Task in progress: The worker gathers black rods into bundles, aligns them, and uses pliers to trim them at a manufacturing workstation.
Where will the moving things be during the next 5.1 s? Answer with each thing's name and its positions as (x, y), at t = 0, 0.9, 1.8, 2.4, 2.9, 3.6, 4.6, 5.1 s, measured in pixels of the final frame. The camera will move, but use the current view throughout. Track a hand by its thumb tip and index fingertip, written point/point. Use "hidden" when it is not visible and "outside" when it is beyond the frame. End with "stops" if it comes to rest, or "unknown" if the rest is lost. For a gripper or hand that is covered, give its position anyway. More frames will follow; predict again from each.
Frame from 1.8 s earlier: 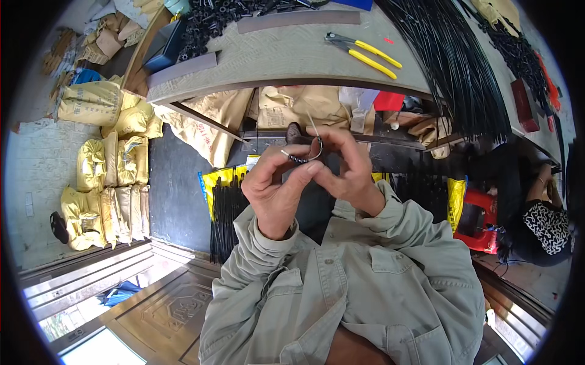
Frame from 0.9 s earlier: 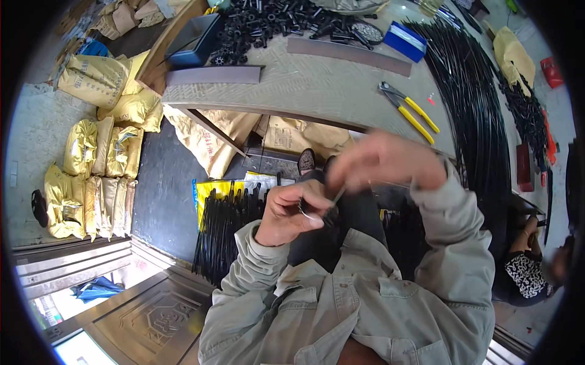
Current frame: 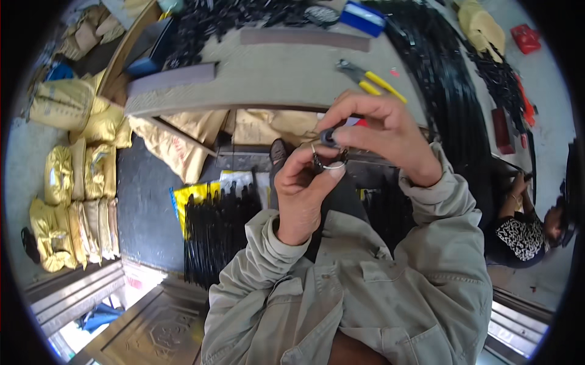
bundle of black rods: (324, 165) (416, 183) (392, 178) (377, 189) (353, 207) (338, 213) (322, 229) (328, 235)
black plastic hub: (329, 138) (434, 175) (401, 172) (378, 180) (355, 200) (340, 208) (322, 232) (334, 236)
thin metal wire: (329, 167) (417, 187) (379, 167) (394, 172) (374, 186) (345, 191) (328, 226) (338, 222)
left hand: (337, 174)/(328, 154) (424, 190)/(421, 177) (389, 194)/(385, 168) (378, 196)/(368, 167) (358, 206)/(352, 185) (333, 215)/(332, 200) (336, 239)/(324, 205) (356, 247)/(345, 224)
right hand: (341, 138)/(325, 127) (439, 180)/(441, 174) (406, 175)/(413, 173) (379, 193)/(376, 170) (352, 220)/(361, 202) (341, 218)/(356, 205) (324, 220)/(330, 208) (331, 229)/(330, 220)

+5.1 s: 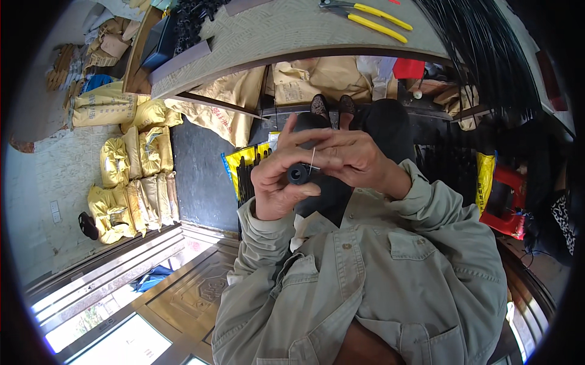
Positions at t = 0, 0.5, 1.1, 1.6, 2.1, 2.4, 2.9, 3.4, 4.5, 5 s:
yellow-handled pliers: (362, 13) (349, 12) (330, 140) (335, 150) (343, 132) (346, 142) (350, 170) (362, 169) (342, 2) outside
bundle of black rods: (302, 175) (282, 157) (282, 158) (286, 157) (291, 153) (294, 157) (305, 179) (312, 172) (294, 152) (282, 138)
black plastic hub: (298, 173) (276, 153) (277, 157) (282, 156) (287, 153) (290, 156) (302, 178) (309, 172) (292, 151) (281, 138)
thin metal wire: (313, 161) (290, 142) (287, 141) (293, 141) (302, 153) (308, 153) (316, 176) hidden hidden hidden
left hand: (323, 188)/(318, 162) (260, 166)/(302, 145) (273, 167)/(292, 150) (283, 161)/(293, 141) (279, 163)/(311, 133) (293, 162)/(306, 124) (337, 206)/(327, 152) (339, 208)/(337, 148) (281, 159)/(313, 126) (268, 142)/(305, 121)
right hand: (319, 171)/(305, 158) (356, 18)/(369, 13) (365, 130)/(352, 110) (343, 150)/(339, 133) (351, 117)/(351, 119) (363, 135)/(363, 129) (380, 174)/(366, 138) (398, 179)/(384, 152) (341, 34)/(338, 32) outside

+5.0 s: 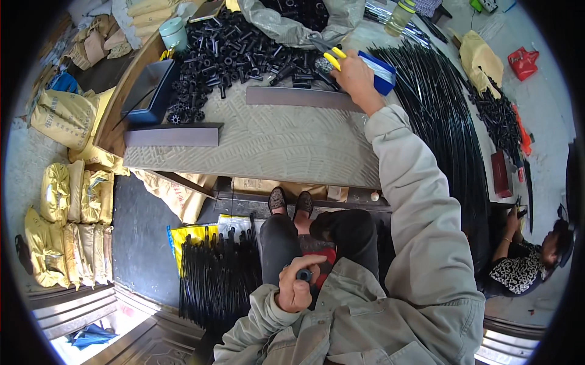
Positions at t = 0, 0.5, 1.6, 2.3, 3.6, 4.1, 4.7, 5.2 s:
yellow-handled pliers: (334, 56) (322, 51) (399, 239) (420, 263) (368, 303) (372, 314) (382, 313) (367, 301)
bundle of black rods: (304, 275) (298, 269) (335, 285) (358, 296) (317, 301) (316, 306) (323, 309) (305, 302)
black plastic hub: (303, 275) (298, 269) (332, 284) (357, 295) (312, 299) (311, 305) (320, 307) (301, 299)
left hand: (302, 285)/(318, 255) (295, 278)/(313, 249) (331, 295)/(342, 253) (356, 307)/(359, 277) (299, 313)/(323, 280) (302, 321)/(323, 279) (310, 322)/(338, 286) (269, 314)/(296, 272)
right hand: (333, 72)/(338, 67) (328, 69)/(333, 64) (346, 263)/(350, 252) (371, 294)/(368, 283) (384, 276)/(377, 268) (388, 274)/(383, 261) (399, 301)/(386, 298) (386, 269)/(375, 264)

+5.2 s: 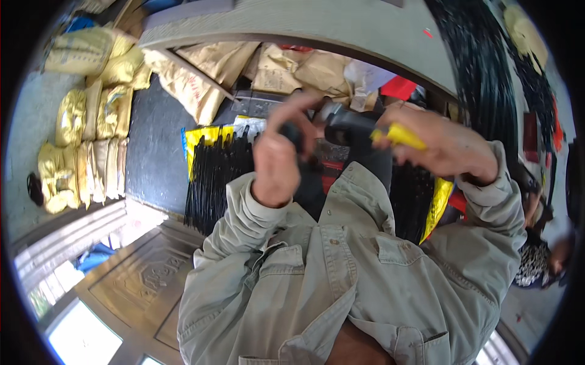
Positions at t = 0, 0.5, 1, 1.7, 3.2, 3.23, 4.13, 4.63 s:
yellow-handled pliers: (375, 130) (410, 29) (408, 23) stops
bundle of black rods: (294, 139) (141, 166) (238, 139) hidden hidden hidden hidden hidden
black plastic hub: (290, 133) (126, 165) hidden hidden hidden hidden hidden hidden
bundle of black rods: hidden hidden hidden hidden outside outside outside (436, 20)
left hand: (241, 133)/(291, 106) (127, 174)/(124, 147) (241, 131)/(226, 115) (422, 121)/(439, 108) (514, 65)/(507, 41) unknown
right hand: (404, 141)/(391, 131) (432, 39)/(433, 29) (451, 45)/(470, 48) (457, 41)/(464, 47) unknown

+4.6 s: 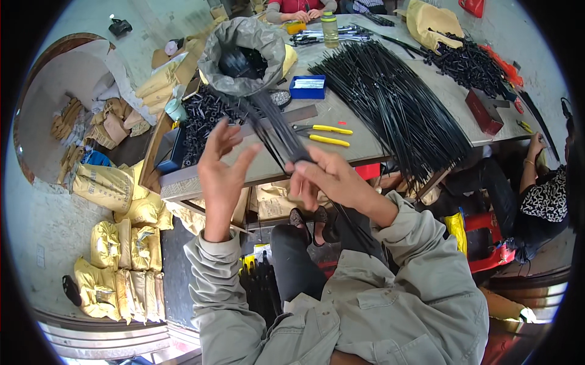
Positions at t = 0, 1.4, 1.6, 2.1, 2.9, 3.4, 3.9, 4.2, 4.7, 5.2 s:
bundle of black rods: (288, 146) (276, 170) (273, 170) (274, 162) (276, 155) (274, 159) stops
left hand: (243, 138)/(233, 122) (253, 176)/(253, 139) (280, 196)/(279, 155) (279, 183)/(278, 150) (273, 167)/(282, 144) (269, 168)/(279, 146) unknown
right hand: (300, 168)/(290, 170) (293, 215)/(286, 215) (288, 215)/(283, 217) (287, 116)/(287, 114) (291, 91)/(288, 89) (286, 107)/(282, 107) (285, 106)/(281, 107) (284, 105)/(283, 105) (291, 105)/(291, 104) (292, 82)/(290, 80)

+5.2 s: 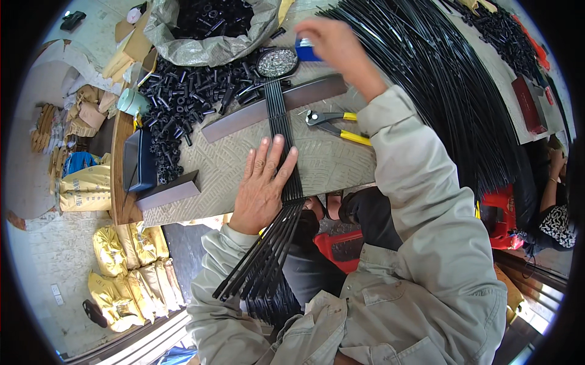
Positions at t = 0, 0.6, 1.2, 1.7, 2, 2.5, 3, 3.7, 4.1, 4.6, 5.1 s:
bundle of black rods: (290, 175) (292, 188) (294, 187) (295, 188) (295, 189) (295, 190) (295, 189) (292, 165) (292, 160) (276, 222) (282, 240)
thin metal wire: hidden hidden (280, 91) (277, 92) (274, 93) (266, 95) (265, 94) (264, 83) stops
thin metal wire: hidden hidden hidden hidden hidden hidden hidden hidden hidden (323, 187) (290, 212)
left hand: (297, 186)/(292, 144) (317, 219)/(296, 164) (318, 218)/(297, 164) unknown
right hand: (302, 35)/(297, 32) (298, 60)/(293, 60) (299, 80)/(294, 82) (297, 80)/(291, 82) (294, 80)/(289, 83) (287, 84)/(281, 86) (282, 84)/(274, 78) (321, 30)/(318, 30) (330, 26)/(329, 27) (366, 147)/(341, 132) (335, 203)/(313, 213)

